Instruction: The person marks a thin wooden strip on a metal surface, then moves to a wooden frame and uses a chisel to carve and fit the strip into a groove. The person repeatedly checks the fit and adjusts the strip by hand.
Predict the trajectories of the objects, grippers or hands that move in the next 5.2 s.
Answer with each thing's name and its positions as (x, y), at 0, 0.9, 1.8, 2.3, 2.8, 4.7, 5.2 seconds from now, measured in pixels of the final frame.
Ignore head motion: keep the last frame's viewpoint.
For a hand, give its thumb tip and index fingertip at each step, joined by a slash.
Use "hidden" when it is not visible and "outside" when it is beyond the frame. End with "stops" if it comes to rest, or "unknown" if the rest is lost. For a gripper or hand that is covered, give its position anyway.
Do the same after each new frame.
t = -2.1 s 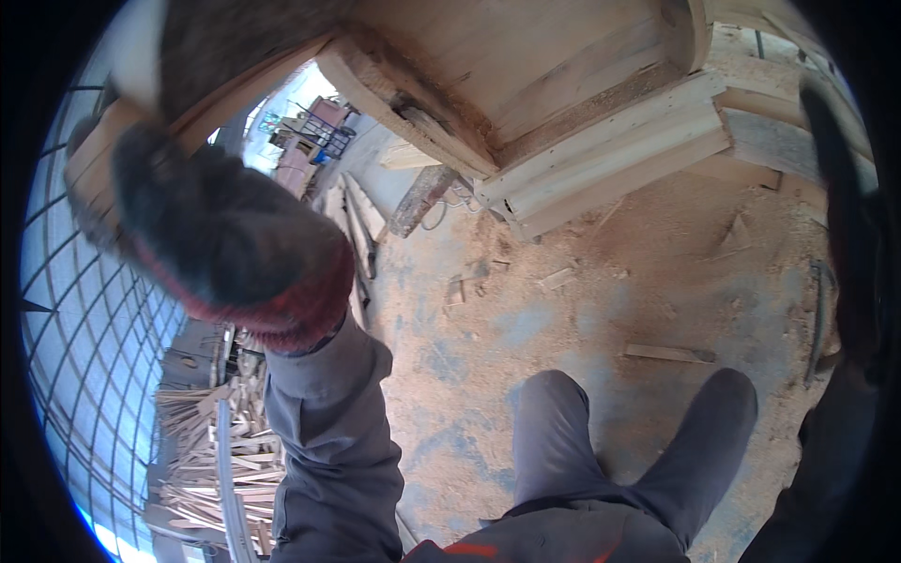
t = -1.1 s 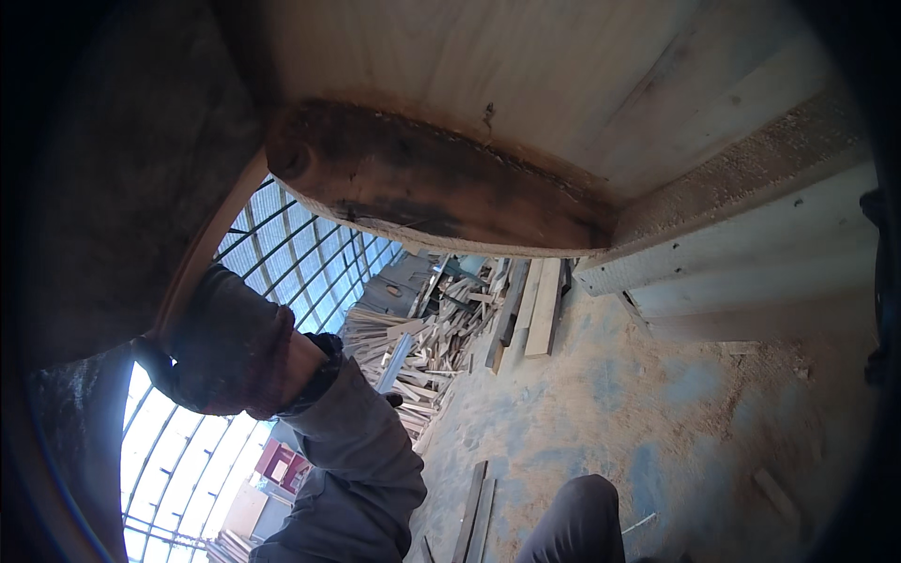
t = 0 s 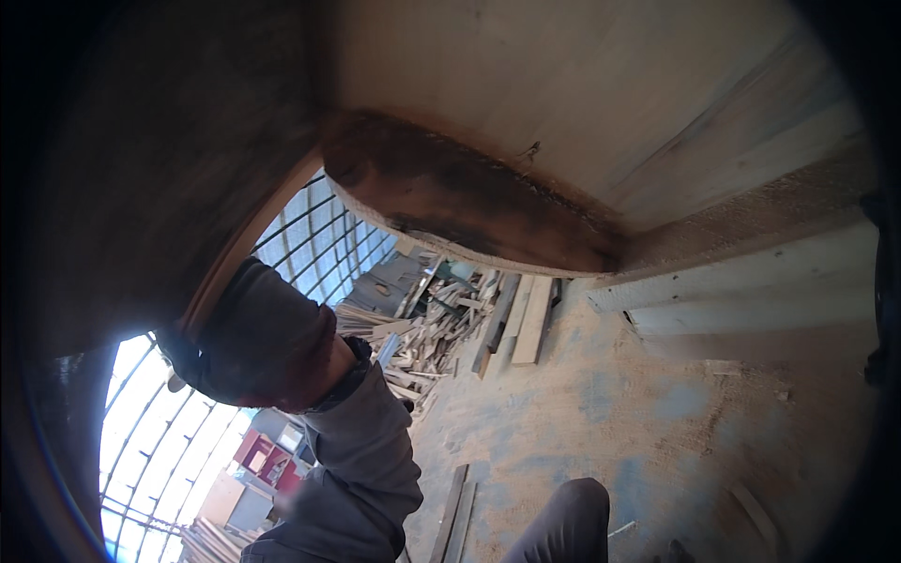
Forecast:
thin wooden strip: (246, 236) (212, 268) (208, 259) (205, 253) (179, 273) hidden hidden
left hand: (183, 349)/(167, 289) (195, 331)/(177, 295) (248, 312)/(216, 292) (238, 303)/(200, 290) (213, 291)/(173, 291) unknown
right hand: (658, 561)/(675, 545) (716, 560)/(732, 555) (687, 561)/(701, 557) (696, 562)/(711, 559) outside unknown

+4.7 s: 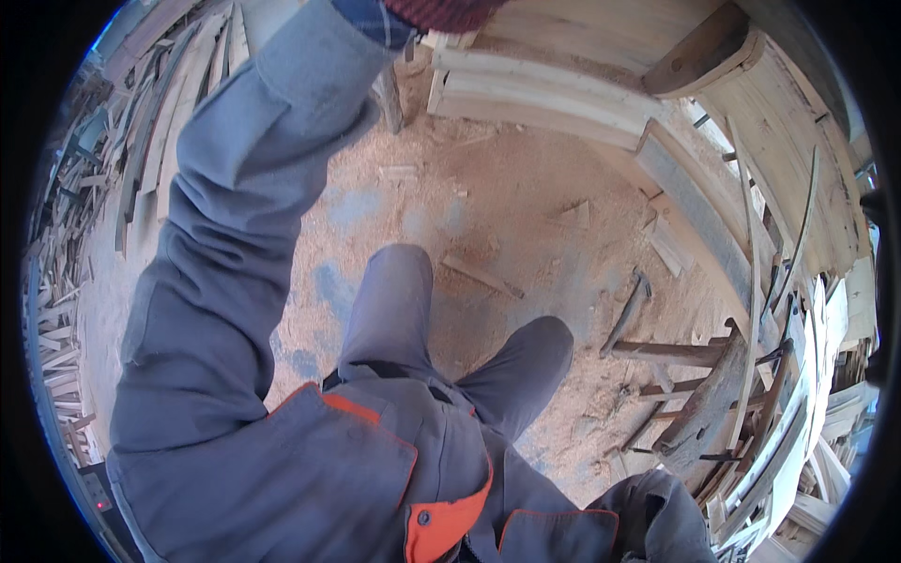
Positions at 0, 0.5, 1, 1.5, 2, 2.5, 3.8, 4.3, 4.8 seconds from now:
claw hammer with wooden handle: (629, 308) (629, 308) (635, 302) (617, 287) (612, 303) (555, 322) (575, 6) (592, 296) (584, 347)

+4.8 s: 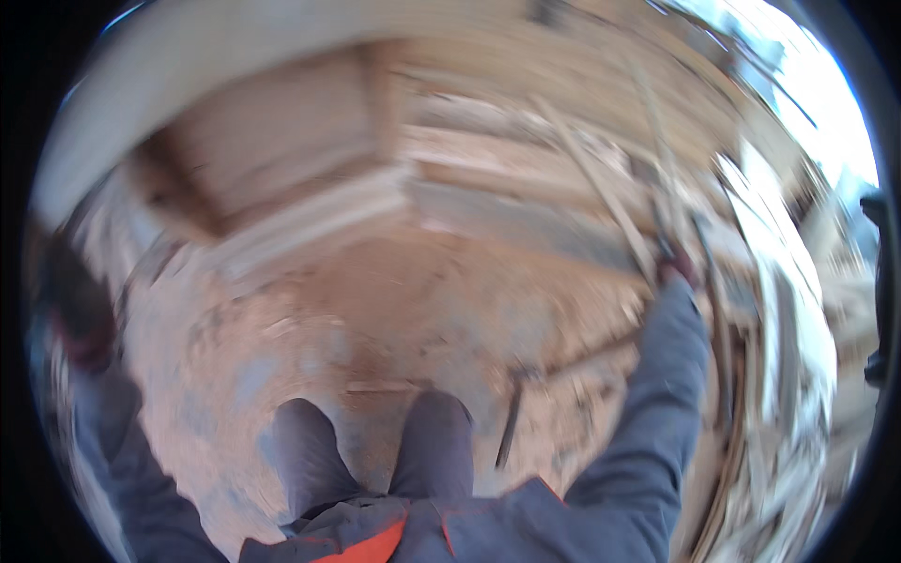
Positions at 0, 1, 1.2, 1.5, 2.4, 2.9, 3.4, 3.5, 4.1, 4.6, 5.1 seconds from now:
long chisel with wooden handle: (663, 232) (621, 305) (496, 437) outside (134, 332) (161, 372) (137, 324) (150, 360) (125, 323) (137, 334) (125, 362)
thin wooden strip: hidden (73, 186) (89, 177) (91, 176) (95, 167) (96, 175) (92, 177) (94, 177) (94, 178) (92, 179) (98, 173)
right hand: (663, 251)/(669, 248) (634, 290)/(636, 273) (576, 330)/(544, 334) (352, 462)/(328, 408) (183, 368)/(179, 315) (192, 385)/(185, 322) (204, 367)/(199, 308) (201, 379)/(190, 318) (204, 369)/(197, 310) (212, 377)/(197, 321) (199, 388)/(185, 333)

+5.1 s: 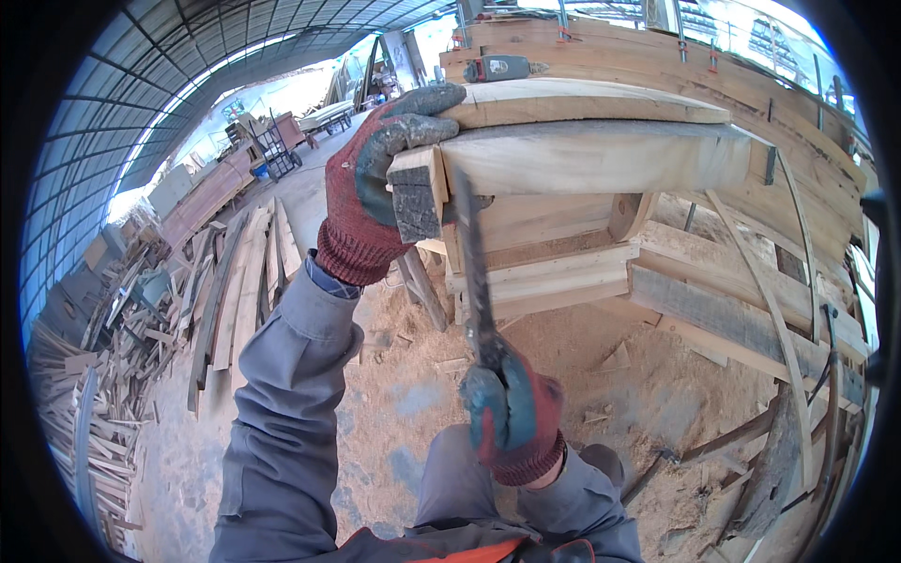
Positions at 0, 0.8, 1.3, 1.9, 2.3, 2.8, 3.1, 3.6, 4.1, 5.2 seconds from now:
long chisel with wooden handle: (483, 327) (535, 352) (475, 324) (482, 338) (473, 335) (478, 337) (514, 319) (535, 308) (551, 302) (805, 429)
thin wooden strip: (439, 175) (435, 168) (433, 170) (436, 169) (436, 170) (432, 162) (436, 163) (440, 144) hidden hidden
left hand: (475, 205)/(457, 128) (476, 200)/(454, 124) (471, 197)/(457, 125) (472, 203)/(453, 122) (469, 197)/(455, 120) (473, 191)/(450, 116) (478, 186)/(454, 98) (488, 189)/(453, 98) (491, 190)/(446, 90) (470, 145)/(450, 96)
right hand: (468, 376)/(477, 329) (507, 403)/(502, 356) (466, 385)/(473, 338) (474, 377)/(472, 341) (470, 388)/(476, 338) (470, 387)/(471, 353) (507, 357)/(502, 336) (531, 346)/(514, 334) (538, 345)/(528, 324) unknown

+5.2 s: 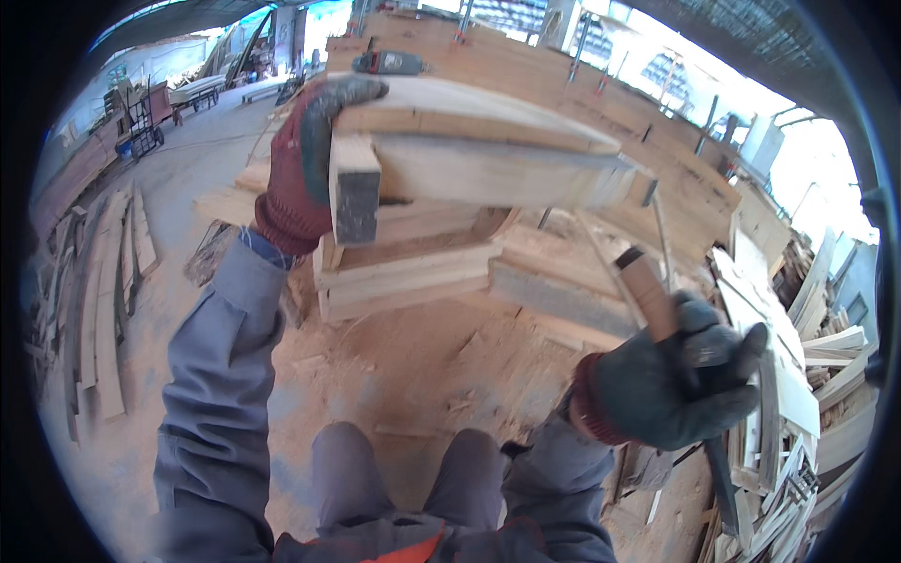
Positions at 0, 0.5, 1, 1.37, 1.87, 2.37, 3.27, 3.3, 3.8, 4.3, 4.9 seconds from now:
long chisel with wooden handle: (693, 387) (637, 335) (555, 336) (712, 378) (743, 354) (717, 301) (646, 252) (649, 247) (667, 240) (650, 239) (502, 403)
thin wooden strip: hidden hidden hidden hidden (319, 173) (329, 168) (346, 159) (345, 148) (351, 152) (341, 148) (259, 97)
left hand: (375, 141)/(370, 89) (291, 127)/(282, 96) (248, 144)/(236, 120) (336, 162)/(303, 95) (376, 189)/(330, 90) (381, 186)/(338, 88) (391, 183)/(359, 88) (389, 177)/(355, 84) (391, 177)/(362, 81) (387, 175)/(357, 88) (318, 120)/(305, 92)
right hand: (744, 394)/(756, 299) (667, 347)/(653, 290) (590, 353)/(563, 309) (723, 343)/(706, 300) (736, 311)/(720, 265) (732, 309)/(732, 284) (711, 272)/(702, 233) (697, 248)/(685, 212) (674, 216)/(637, 201) (639, 205)/(610, 186) (463, 375)/(463, 367)

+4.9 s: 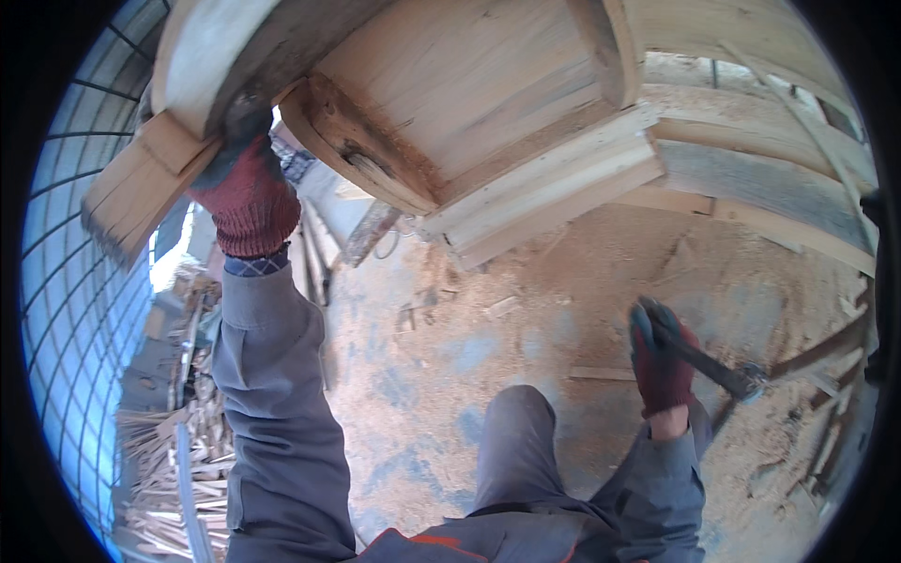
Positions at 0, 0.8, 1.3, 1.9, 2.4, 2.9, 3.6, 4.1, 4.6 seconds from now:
long chisel with wooden handle: (693, 358) (650, 368) (571, 502) (461, 296) (332, 232) (340, 226) (367, 308) (336, 254) (328, 225)
thin wooden strip: (172, 142) (152, 176) (284, 114) (285, 99) (298, 109) (328, 114) (308, 117) (298, 117) (299, 114)
left hand: (244, 102)/(223, 93) (236, 136)/(210, 122) (345, 97)/(242, 63) (346, 85)/(224, 53) (361, 108)/(267, 69) (375, 129)/(311, 100) (343, 113)/(280, 80) (361, 108)/(268, 70) (366, 115)/(287, 73)
right hand: (640, 316)/(642, 304) (638, 332)/(623, 320) (569, 519)/(557, 267) (373, 316)/(403, 271) (348, 297)/(335, 226) (362, 300)/(341, 217) (352, 306)/(337, 219) (353, 302)/(330, 246) (349, 297)/(334, 233)

